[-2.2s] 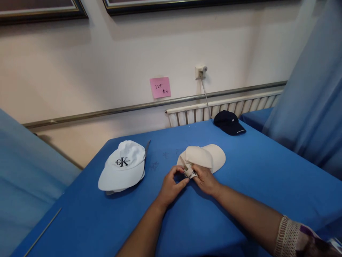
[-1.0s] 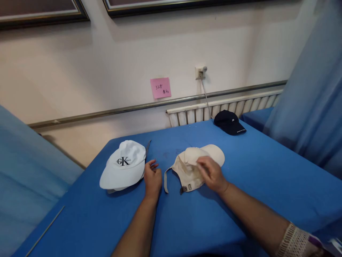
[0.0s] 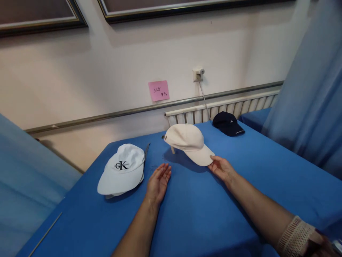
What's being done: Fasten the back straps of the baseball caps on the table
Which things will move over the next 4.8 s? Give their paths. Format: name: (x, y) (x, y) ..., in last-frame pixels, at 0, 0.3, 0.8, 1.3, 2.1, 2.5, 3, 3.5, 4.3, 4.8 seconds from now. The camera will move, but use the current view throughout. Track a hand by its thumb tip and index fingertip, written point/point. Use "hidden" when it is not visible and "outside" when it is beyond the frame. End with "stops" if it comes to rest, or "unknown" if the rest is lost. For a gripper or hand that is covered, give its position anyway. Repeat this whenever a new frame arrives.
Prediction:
beige baseball cap: (189, 143) (184, 153) (119, 153) (120, 166) stops
navy baseball cap: (227, 124) (227, 124) (227, 124) (227, 124) (227, 124) (222, 120) (195, 155) (195, 162) (199, 157) (199, 157)
left hand: (166, 169)/(165, 165) (182, 170)/(183, 169) (106, 177)/(105, 173) (99, 191)/(89, 187) (197, 174)/(200, 173) (195, 171)/(197, 168) (167, 163)/(172, 162) unknown
right hand: (208, 158)/(207, 151) (191, 173)/(189, 168) (191, 177)/(190, 177) (192, 172)/(192, 172) (232, 136)/(236, 131) (233, 134)/(235, 134) (222, 151)/(222, 151) (185, 193)/(174, 187) (195, 174)/(194, 170) (195, 176)/(191, 171)

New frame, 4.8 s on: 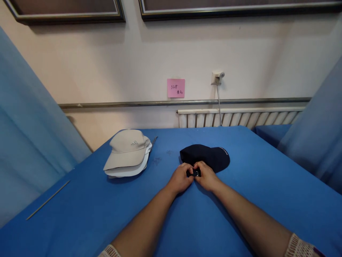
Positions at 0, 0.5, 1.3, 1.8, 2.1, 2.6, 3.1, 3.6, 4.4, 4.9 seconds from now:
navy baseball cap: (205, 156) (204, 157) (204, 157) (203, 158) (202, 157) (199, 163) (194, 151) (189, 146) (127, 141) (127, 141)
left hand: (191, 178)/(193, 175) (191, 172)/(192, 168) (189, 170)/(189, 164) (189, 172)/(190, 170) (168, 164)/(173, 163) (185, 166)/(181, 158) (165, 156)/(167, 154) (192, 164)/(191, 163) (109, 159)/(107, 158) (178, 177)/(179, 176)
right hand: (197, 175)/(194, 170) (195, 172)/(193, 167) (194, 170)/(190, 167) (192, 171)/(192, 168) (198, 167)/(197, 163) (221, 152)/(220, 153) (220, 153)/(218, 152) (198, 165)/(199, 162) (197, 167)/(198, 166) (197, 166)/(199, 165)

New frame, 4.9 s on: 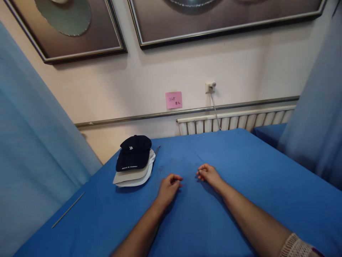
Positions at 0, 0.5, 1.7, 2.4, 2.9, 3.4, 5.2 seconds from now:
navy baseball cap: (134, 153) (134, 153) (134, 153) (134, 153) (134, 153) (135, 152) (194, 177)
left hand: (180, 183)/(181, 181) (171, 151)/(177, 168) (167, 144)/(172, 159) (149, 161)/(147, 160) (128, 168)/(113, 168) (131, 166)/(126, 165) (171, 158)/(169, 156)
right hand: (197, 171)/(199, 170) (234, 144)/(218, 156) (223, 137)/(218, 150) (195, 175)/(196, 177) (195, 174)/(196, 176) (195, 173)/(196, 175) (203, 161)/(206, 164)

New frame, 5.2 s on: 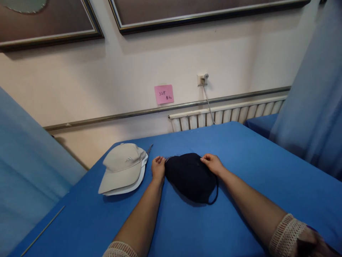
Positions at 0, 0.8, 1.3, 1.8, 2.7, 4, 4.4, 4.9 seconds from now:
navy baseball cap: (191, 176) (196, 165) (193, 162) (186, 157) stops
left hand: (166, 157)/(162, 156) (184, 170)/(182, 160) (183, 168)/(179, 169) (170, 158)/(170, 163) (190, 175)/(190, 175) (190, 172)/(190, 169) (187, 169)/(186, 168) (184, 166)/(183, 165)
right hand: (200, 159)/(202, 162) (207, 152)/(207, 156) (205, 153)/(207, 157) (205, 151)/(205, 152) (204, 160)/(200, 159) (193, 169)/(195, 170) (198, 163)/(200, 165) (200, 173)/(201, 171)

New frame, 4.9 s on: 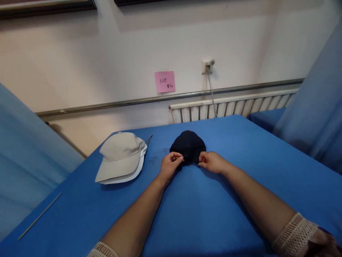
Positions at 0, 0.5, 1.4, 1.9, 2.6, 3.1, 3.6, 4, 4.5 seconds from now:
left hand: (184, 158)/(182, 157) (185, 159)/(183, 158) (193, 165)/(192, 159) (190, 162)/(189, 160) (192, 165)/(190, 164) (191, 168)/(191, 167) (187, 163)/(188, 165) (181, 161)/(187, 156) (183, 158)/(184, 157)
right hand: (200, 165)/(201, 163) (200, 167)/(198, 163) (193, 156)/(195, 157) (191, 163)/(188, 155) (192, 166)/(189, 162) (193, 167)/(191, 165) (192, 171)/(190, 168) (193, 175)/(189, 171) (191, 162)/(193, 161)

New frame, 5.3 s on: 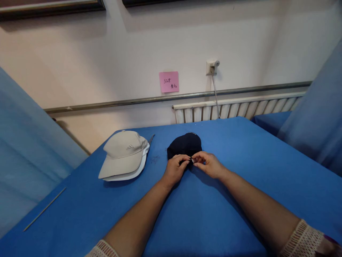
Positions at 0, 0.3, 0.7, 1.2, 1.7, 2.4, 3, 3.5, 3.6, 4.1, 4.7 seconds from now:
left hand: (188, 161)/(190, 161) (189, 162)/(191, 162) (187, 162)/(190, 161) (181, 153)/(179, 152) (164, 146)/(162, 146) (177, 157)/(176, 159) (179, 162)/(182, 161) (195, 181)/(198, 181) (195, 176)/(196, 177) (186, 157)/(185, 155) (189, 159)/(187, 161)
right hand: (194, 164)/(192, 159) (195, 166)/(193, 163) (196, 166)/(195, 163) (196, 159)/(197, 157) (198, 155)/(199, 153) (199, 155)/(199, 153) (199, 155)/(200, 153) (199, 156)/(199, 153) (199, 156)/(200, 153) (196, 159)/(197, 156) (196, 159)/(197, 157)

